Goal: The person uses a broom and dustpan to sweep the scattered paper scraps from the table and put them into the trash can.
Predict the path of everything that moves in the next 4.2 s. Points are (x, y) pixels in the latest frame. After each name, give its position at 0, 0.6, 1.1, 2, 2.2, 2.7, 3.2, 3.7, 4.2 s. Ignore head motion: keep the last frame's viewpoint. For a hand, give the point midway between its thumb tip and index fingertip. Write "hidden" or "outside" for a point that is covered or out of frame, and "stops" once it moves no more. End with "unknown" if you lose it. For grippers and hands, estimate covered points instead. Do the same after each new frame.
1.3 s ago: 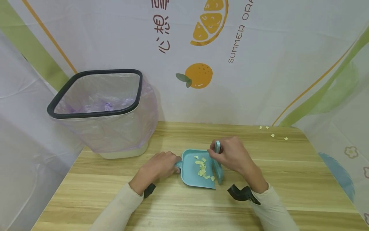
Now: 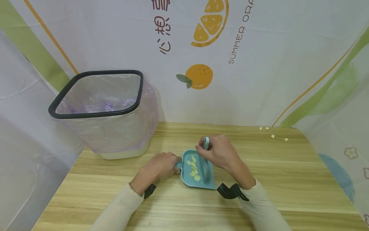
light blue dustpan: (197, 169) (197, 169) (197, 169) (196, 166) (195, 163) (194, 158) (193, 153) (195, 149) (195, 144)
light blue hand broom: (205, 160) (220, 162) (224, 164) stops
larger pile of yellow paper scraps: (194, 169) (194, 168) (194, 168) (193, 166) (192, 164) (191, 159) (190, 155) (192, 150) (192, 146)
left hand: (176, 171) (177, 171) (177, 170) (175, 167) (174, 165) (173, 161) (171, 158) (172, 154) (173, 150)
right hand: (196, 149) (213, 149) (217, 150) (217, 152) stops

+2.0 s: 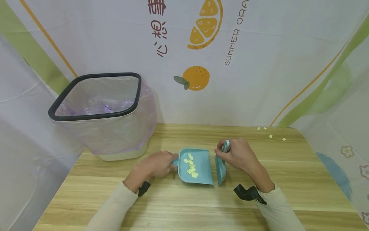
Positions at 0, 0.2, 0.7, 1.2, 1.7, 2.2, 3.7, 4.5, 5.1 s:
light blue dustpan: (194, 166) (193, 164) (192, 159) (191, 154) (192, 149) (193, 145) (190, 131) (187, 117) (181, 103)
larger pile of yellow paper scraps: (191, 166) (190, 164) (189, 159) (188, 155) (189, 150) (190, 146) (188, 133) (184, 119) (178, 105)
left hand: (174, 167) (173, 165) (171, 161) (170, 159) (170, 155) (171, 150) (166, 138) (159, 125) (152, 110)

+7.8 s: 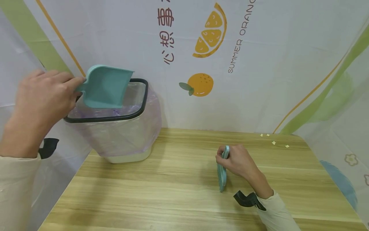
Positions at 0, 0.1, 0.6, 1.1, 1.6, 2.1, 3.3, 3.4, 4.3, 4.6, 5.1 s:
light blue dustpan: (106, 87) (105, 86) (101, 84) (113, 89) (149, 102) (176, 129) (192, 165) (192, 166) (193, 171) stops
light blue hand broom: (223, 170) (223, 170) (223, 170) (222, 170) (223, 170) (223, 170) (223, 170) (223, 170) (225, 168) (239, 157) (276, 139)
left hand: (75, 85) (76, 85) (65, 97) (78, 101) (113, 115) (146, 133) (168, 165) (169, 166) (171, 169) stops
right hand: (216, 158) (216, 158) (216, 158) (216, 158) (216, 158) (216, 159) (216, 159) (216, 159) (220, 156) (234, 149) (271, 136)

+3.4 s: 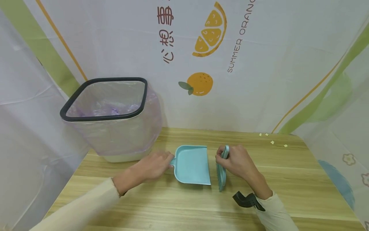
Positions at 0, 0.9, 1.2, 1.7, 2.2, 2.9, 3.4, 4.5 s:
light blue hand broom: (222, 169) (224, 167) (238, 156) (275, 138) (283, 136) (269, 136) (264, 143) (260, 164)
small group of yellow paper scraps: (272, 140) (272, 140) (272, 140) (272, 140) (272, 140) (266, 139) (259, 146) (254, 169)
right hand: (216, 158) (219, 156) (233, 148) (270, 136) (280, 136) (266, 137) (263, 146) (261, 169)

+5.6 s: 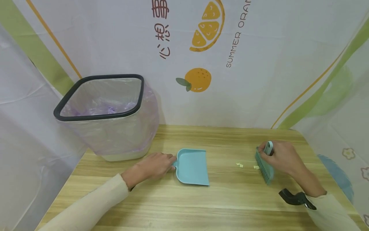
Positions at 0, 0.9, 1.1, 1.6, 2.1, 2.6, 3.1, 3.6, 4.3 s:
light blue hand broom: (265, 164) (242, 164) (237, 165) (225, 166) (223, 164) (220, 165) (208, 164) (209, 164) (210, 162)
small group of yellow paper scraps: (248, 166) (234, 168) (230, 168) (218, 168) (213, 169) (213, 169) (200, 166) (201, 167) (195, 168)
right hand: (257, 152) (233, 155) (229, 155) (216, 156) (216, 155) (213, 155) (201, 153) (201, 154) (203, 152)

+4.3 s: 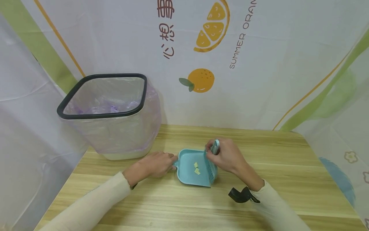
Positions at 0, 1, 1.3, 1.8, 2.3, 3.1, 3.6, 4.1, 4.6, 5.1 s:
light blue dustpan: (193, 168) (195, 165) (196, 163) (197, 155) (194, 143) (161, 102) (132, 95) (113, 91) (100, 84) (103, 84)
light blue hand broom: (212, 162) (223, 167) stops
small group of yellow paper scraps: (197, 168) (200, 166) (200, 165) (202, 157) (201, 146) (169, 104) (140, 95) (121, 91) (110, 89) hidden
left hand: (171, 167) (173, 164) (172, 162) (172, 154) (166, 143) (132, 108) (104, 101) (81, 97) (68, 92) (71, 90)
right hand: (205, 152) (219, 155) stops

